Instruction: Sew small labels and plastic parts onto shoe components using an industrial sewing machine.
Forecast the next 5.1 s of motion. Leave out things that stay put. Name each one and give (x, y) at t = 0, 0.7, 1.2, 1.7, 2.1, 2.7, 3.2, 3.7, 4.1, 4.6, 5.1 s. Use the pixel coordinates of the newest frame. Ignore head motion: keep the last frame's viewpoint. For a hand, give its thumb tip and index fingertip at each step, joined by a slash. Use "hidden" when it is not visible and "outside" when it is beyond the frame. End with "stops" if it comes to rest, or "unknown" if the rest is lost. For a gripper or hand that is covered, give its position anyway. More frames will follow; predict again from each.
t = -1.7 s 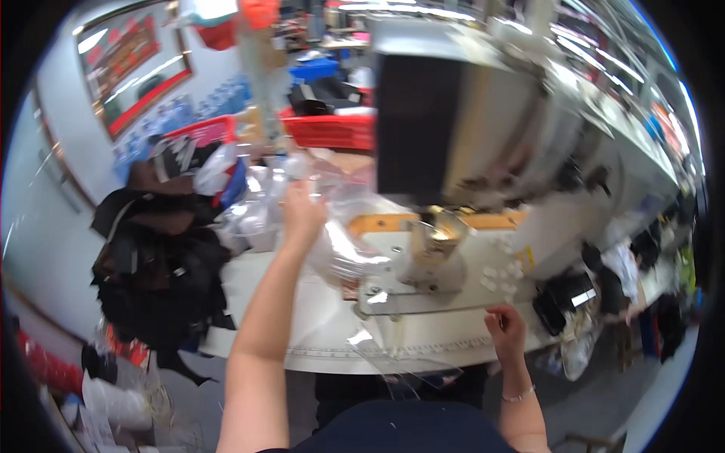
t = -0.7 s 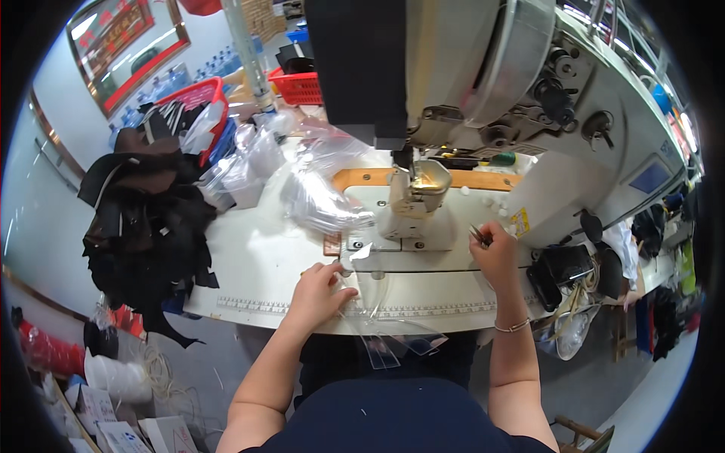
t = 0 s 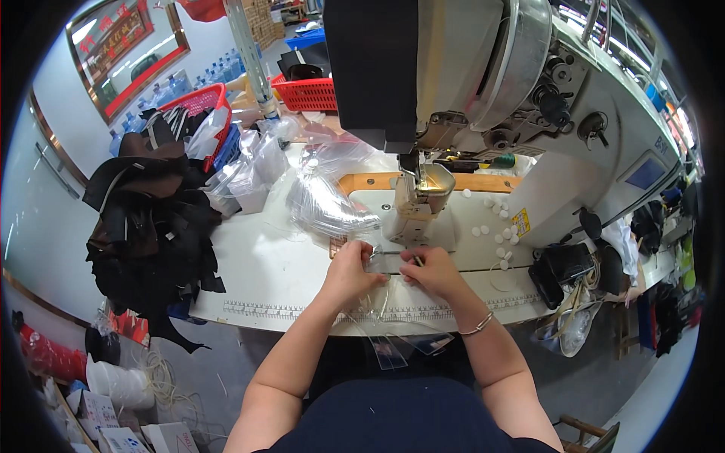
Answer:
metal thread snips: (416, 259) (479, 288) (404, 272) (397, 273) (398, 276) (397, 278) (394, 280) (400, 282) (427, 278) hidden hidden
clear plastic strip: (383, 279) (407, 299) (376, 304) (377, 308) (376, 310) (375, 310) (374, 312) (380, 312) (400, 279) (425, 220) (426, 210)
small white round fastener dot: hidden hidden (370, 292) (367, 295) (366, 289) (363, 291) (363, 296) (367, 297) (382, 286) (407, 206) hidden
left hand: (383, 276)/(370, 257) (388, 323)/(389, 288) (355, 300)/(357, 287) (359, 293)/(359, 289) (359, 292)/(357, 289) (357, 293)/(354, 292) (358, 294)/(346, 288) (361, 299)/(360, 296) (379, 288)/(374, 285) (396, 204)/(396, 206) (402, 187)/(405, 188)
right hand: (403, 269)/(403, 264) (446, 291)/(455, 285) (384, 288)/(385, 283) (373, 290)/(383, 285) (378, 299)/(382, 285) (376, 300)/(381, 286) (374, 303)/(379, 287) (372, 296)/(383, 282) (417, 259)/(412, 251) (459, 200)/(451, 183) (467, 195)/(464, 189)

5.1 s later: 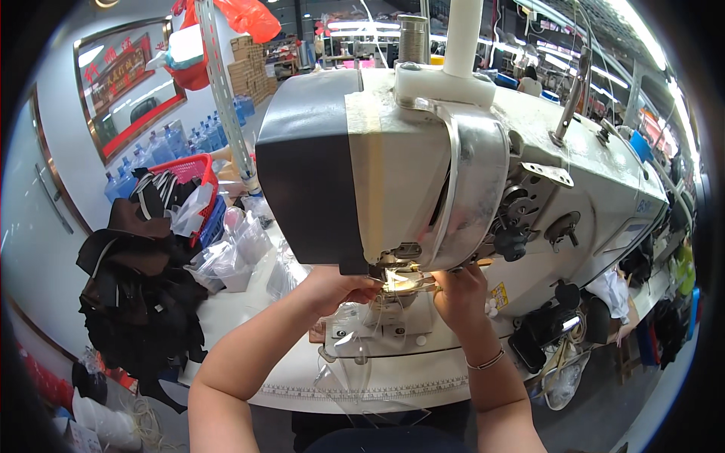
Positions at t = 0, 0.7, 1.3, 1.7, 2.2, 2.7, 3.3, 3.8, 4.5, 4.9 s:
metal thread snips: hidden hidden (454, 277) (466, 287) hidden hidden (427, 306) (428, 314) (428, 325) (448, 298)
left hand: (376, 279)/(380, 278) (373, 279)/(377, 280) (372, 275)/(374, 281) (378, 280)/(376, 284) (380, 289)/(374, 290) (365, 292)/(368, 294) (373, 300)/(377, 289) (370, 283)/(377, 286) (384, 287)/(386, 303) (354, 287)/(352, 274)
right hand: (441, 282)/(437, 278) (445, 279)/(438, 275) (434, 277)/(439, 275) (445, 291)/(448, 293) (452, 256)/(451, 246) (419, 316)/(419, 303) (429, 289)/(418, 279) (429, 295)/(411, 282) (421, 305)/(414, 298) (423, 295)/(421, 289)

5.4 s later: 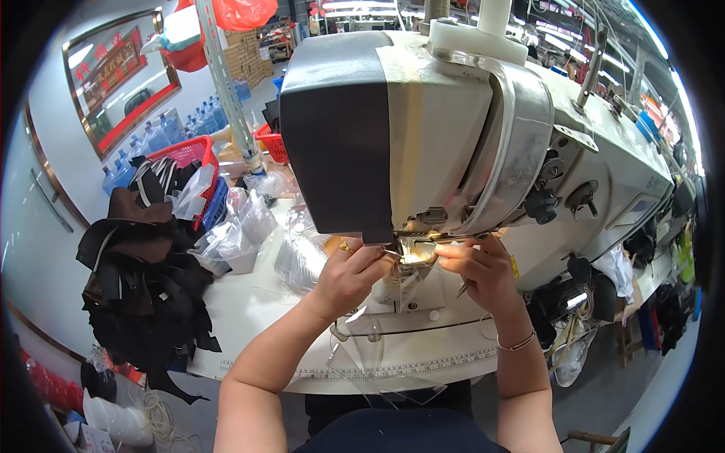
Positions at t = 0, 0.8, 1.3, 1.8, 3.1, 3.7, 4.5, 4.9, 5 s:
metal thread snips: (463, 288) (453, 286) (446, 285) (453, 271) hidden (481, 236) (334, 324) (380, 351) (388, 356)
clear plastic strip: (412, 263) (410, 268) (407, 269) (404, 264) (407, 271) (387, 266) (320, 334) (325, 340) (326, 340)
small white round fastener dot: hidden hidden hidden hidden hidden hidden (301, 317) (318, 335) (320, 335)
left hand: (376, 267)/(388, 263) (379, 249)/(378, 239) (391, 258)/(390, 258) (385, 246)/(386, 248) (383, 261)/(381, 266) (401, 260)/(396, 258) (295, 324)/(290, 314) (314, 342)/(299, 320) (317, 341)/(303, 319)
right hand: (459, 265)/(447, 263) (447, 279)/(442, 267) (444, 265)/(433, 256) (449, 256)/(433, 250) (455, 213)/(453, 196) (471, 241)/(475, 232) (348, 337)/(344, 317) (333, 343)/(327, 328) (334, 340)/(330, 328)

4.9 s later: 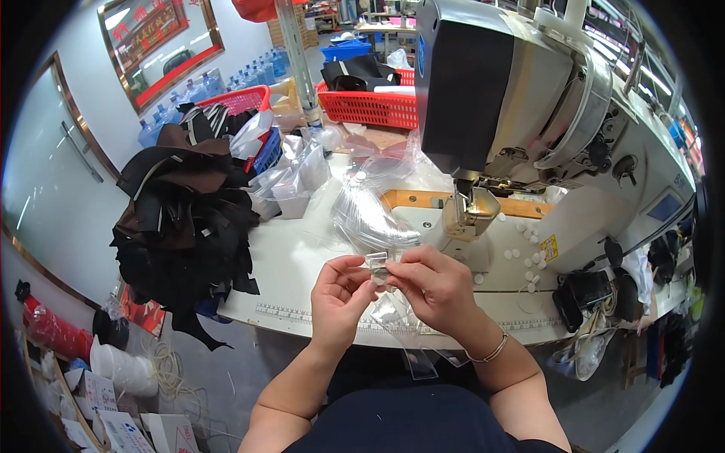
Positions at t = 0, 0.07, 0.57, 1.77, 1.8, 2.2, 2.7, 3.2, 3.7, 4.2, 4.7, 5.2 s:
metal thread snips: (448, 289) (457, 293) (535, 331) (480, 286) (484, 288) (535, 299) (517, 248) (516, 268) (501, 306) (497, 311) (503, 304) (517, 307)
clear plastic strip: (383, 283) (384, 283) (401, 308) (347, 231) (337, 217) (365, 200) hidden hidden hidden hidden hidden hidden
small white round fastener dot: (379, 275) (381, 275) (395, 298) hidden hidden hidden hidden hidden hidden hidden hidden hidden
small white round fastener dot: (479, 279) (479, 279) (479, 279) (479, 279) (479, 279) (479, 279) (479, 279) (481, 287) (482, 297) (481, 305) (490, 299) (508, 294)
left hand: (373, 282)/(360, 259) (377, 282)/(364, 258) (386, 309)/(394, 312) (365, 222)/(361, 205) (357, 197)/(352, 178) (353, 181)/(350, 154) (413, 262)/(416, 250) (468, 286)/(468, 282) (476, 297)/(477, 297) (474, 313)/(476, 308) (487, 306)/(487, 300) (504, 297)/(502, 296)
right hand: (394, 284)/(393, 267) (396, 281)/(396, 266) (515, 345)/(529, 311) (471, 293)/(474, 281) (476, 295)/(480, 283) (523, 294)/(530, 290) (511, 254)/(513, 250) (506, 267)/(511, 265) (488, 302)/(488, 296) (485, 311)/(482, 308) (492, 303)/(491, 301) (511, 300)/(514, 296)

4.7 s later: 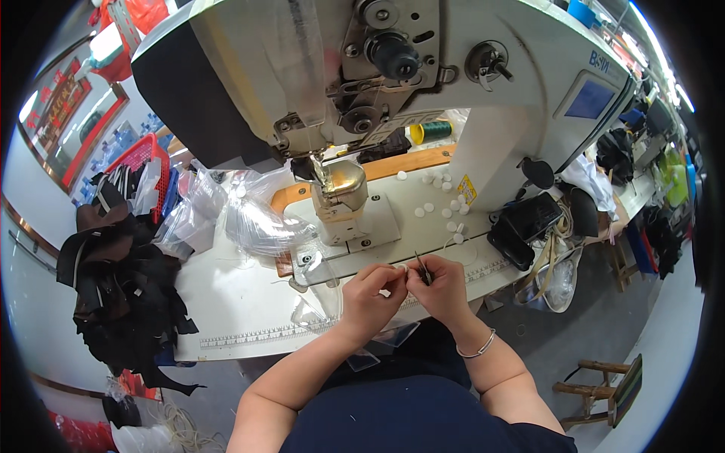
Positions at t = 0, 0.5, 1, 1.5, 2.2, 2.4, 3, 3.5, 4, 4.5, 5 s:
metal thread snips: (423, 270) (442, 267) (468, 237) (423, 272) (405, 269) (393, 262) (336, 266) (339, 290) (340, 292) (340, 289) (343, 280)
small white round fastener dot: (404, 268) (424, 256) hidden hidden hidden hidden (331, 276) hidden hidden hidden hidden
clear plastic strip: hidden hidden hidden (317, 278) (320, 297) stops
left hand: (403, 277)/(400, 271) (424, 261)/(422, 260) (420, 231)/(420, 226) (337, 298)/(333, 287) (321, 276)/(328, 270) (314, 279)/(321, 270) (319, 286)/(311, 270) (316, 285)/(306, 258) (314, 277)/(310, 264) (313, 273)/(308, 264) (311, 270)/(307, 260)
right hand: (410, 272)/(408, 270) (433, 261)/(435, 256) (451, 237)/(447, 237) (400, 286)/(401, 287) (383, 279)/(385, 283) (371, 273)/(375, 274) (323, 279)/(330, 279) (323, 298)/(329, 293) (325, 300)/(332, 296) (326, 295)/(329, 293) (328, 292)/(325, 265)

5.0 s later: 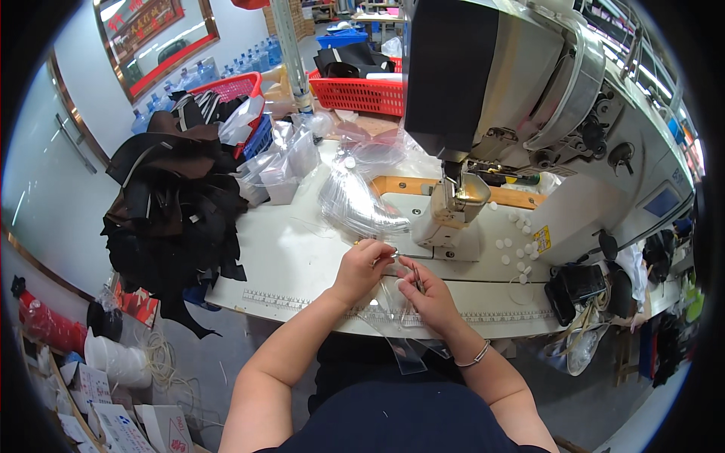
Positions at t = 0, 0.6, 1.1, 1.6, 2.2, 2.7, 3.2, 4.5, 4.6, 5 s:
metal thread snips: (417, 281) (405, 299) (407, 294) (407, 300) (420, 256) (416, 262) (440, 265) (413, 262) (410, 265) (407, 268)
small white round fastener dot: hidden hidden hidden hidden (405, 263) (402, 267) hidden (384, 277) (384, 277) (386, 285)
clear plastic strip: (391, 290) (380, 292) (382, 295) (380, 295) (403, 298) (391, 309) (399, 286) (388, 298) stops
left hand: (390, 260)/(390, 250) (387, 247)/(386, 245) (386, 256)/(387, 247) (384, 257)/(379, 238) (393, 298)/(403, 282) (346, 348)/(337, 349) (320, 209)/(333, 167) (371, 286)/(374, 275) (374, 285)/(375, 274) (376, 287)/(378, 282)
right hand: (401, 286)/(403, 261) (389, 298)/(398, 294) (392, 294)/(399, 292) (392, 298)/(397, 295) (405, 262)/(400, 264) (401, 267)/(399, 270) (416, 278)/(416, 273) (392, 275)/(392, 276) (391, 279)/(391, 281) (392, 286)/(392, 285)

